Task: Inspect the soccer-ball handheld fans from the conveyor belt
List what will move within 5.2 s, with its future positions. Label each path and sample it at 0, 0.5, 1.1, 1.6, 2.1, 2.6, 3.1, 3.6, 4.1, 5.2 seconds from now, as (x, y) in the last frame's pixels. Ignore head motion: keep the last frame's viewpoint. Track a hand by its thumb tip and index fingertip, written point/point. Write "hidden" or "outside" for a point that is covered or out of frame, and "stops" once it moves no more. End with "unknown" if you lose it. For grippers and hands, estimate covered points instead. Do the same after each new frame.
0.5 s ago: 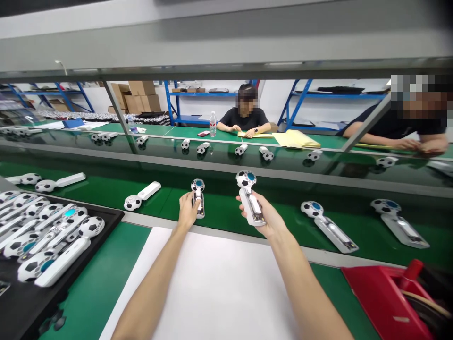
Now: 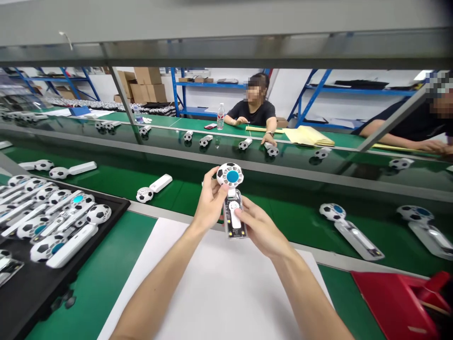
soccer-ball handheld fan: (233, 198) (231, 199) (222, 200) (255, 194) (285, 202) (429, 238) stops
soccer-ball handheld fan: (154, 189) (154, 189) (154, 189) (173, 193) (186, 187) (224, 204) (227, 195) (224, 194) (225, 195) (229, 198)
left hand: (231, 183)/(223, 169) (231, 183)/(223, 167) (237, 184)/(225, 183) (198, 186)/(192, 179) (189, 189)/(185, 188) (209, 181)/(214, 194) (202, 174)/(210, 179) (230, 195)/(205, 156) (226, 183)/(202, 157) (231, 186)/(206, 159)
right hand: (233, 206)/(226, 194) (231, 226)/(226, 191) (221, 230)/(218, 194) (256, 201)/(250, 192) (284, 208)/(286, 204) (244, 215)/(233, 199) (243, 213)/(239, 200) (236, 213)/(233, 204) (240, 215)/(232, 194) (239, 213)/(230, 195)

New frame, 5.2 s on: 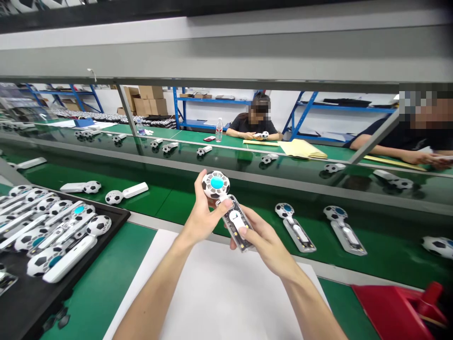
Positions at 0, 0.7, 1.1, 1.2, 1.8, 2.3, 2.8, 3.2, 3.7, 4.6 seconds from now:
soccer-ball handheld fan: (229, 210) (319, 216) (361, 219) (314, 206) (259, 206) (254, 207) (256, 211) (265, 211) (276, 216) (393, 243)
soccer-ball handheld fan: (126, 194) (126, 194) (126, 194) (126, 194) (126, 194) (126, 194) (126, 194) (166, 202) (170, 205) (217, 215)
left hand: (230, 198)/(207, 172) (200, 182)/(204, 173) (190, 182)/(193, 179) (189, 182)/(191, 179) (185, 187)/(187, 184) (180, 190)/(182, 187) (172, 191)/(173, 188) (166, 198)/(162, 195) (167, 214)/(162, 204) (205, 189)/(202, 201)

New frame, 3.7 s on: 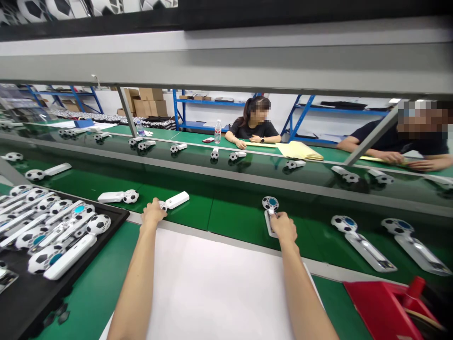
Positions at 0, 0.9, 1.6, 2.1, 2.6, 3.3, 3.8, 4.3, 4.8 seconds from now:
soccer-ball handheld fan: (271, 215) (365, 234) stops
soccer-ball handheld fan: (168, 203) (207, 206) (213, 200) (242, 190) (252, 191) (259, 189) (265, 187) (287, 185) (370, 237)
soccer-ball handheld fan: (119, 196) (119, 196) (119, 196) (143, 203) (162, 191) (185, 193) (192, 192) (195, 189) (193, 186)
left hand: (165, 213)/(160, 204) (202, 188)/(200, 201) (188, 183)/(193, 195) (165, 207)/(155, 196) (173, 192)/(164, 190) (187, 191)/(185, 192) (194, 189)/(191, 190) (197, 189)/(195, 187) (198, 188)/(197, 181)
right hand: (272, 213)/(279, 214) (223, 219)/(217, 200) (225, 211)/(221, 200) (248, 198)/(242, 193) (249, 201)/(242, 193) (258, 199)/(252, 192) (264, 197)/(259, 191) (272, 197)/(275, 190) (350, 216)/(341, 215)

